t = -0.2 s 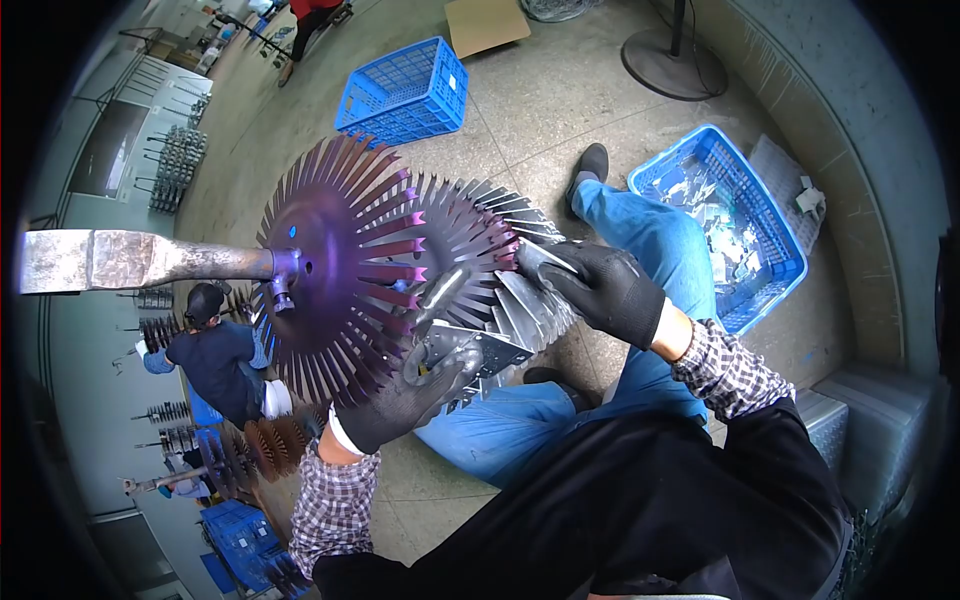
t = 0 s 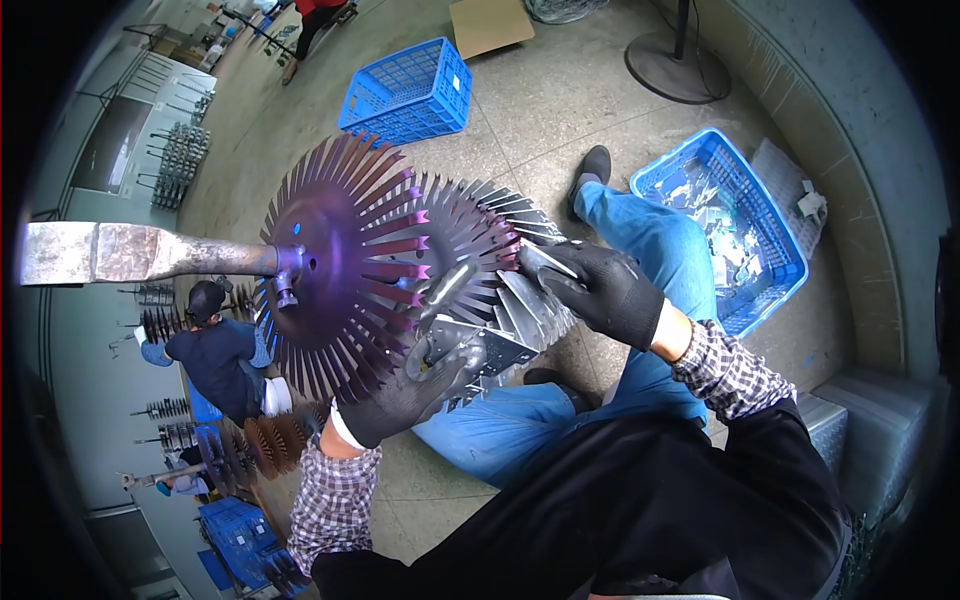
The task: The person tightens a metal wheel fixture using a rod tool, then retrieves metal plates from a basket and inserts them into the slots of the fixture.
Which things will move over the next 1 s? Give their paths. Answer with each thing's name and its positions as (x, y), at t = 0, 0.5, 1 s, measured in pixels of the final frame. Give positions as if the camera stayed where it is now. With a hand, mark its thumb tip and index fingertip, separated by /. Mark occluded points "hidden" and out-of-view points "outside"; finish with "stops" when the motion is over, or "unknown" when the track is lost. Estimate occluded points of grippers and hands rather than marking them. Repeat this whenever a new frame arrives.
stack of gray metal plates: (485, 349) (504, 342) (511, 339)
left hand: (456, 363)/(460, 343) (496, 347)/(489, 289) (494, 338)/(494, 275)
right hand: (553, 279)/(541, 259) (544, 287)/(525, 256) (545, 286)/(521, 256)

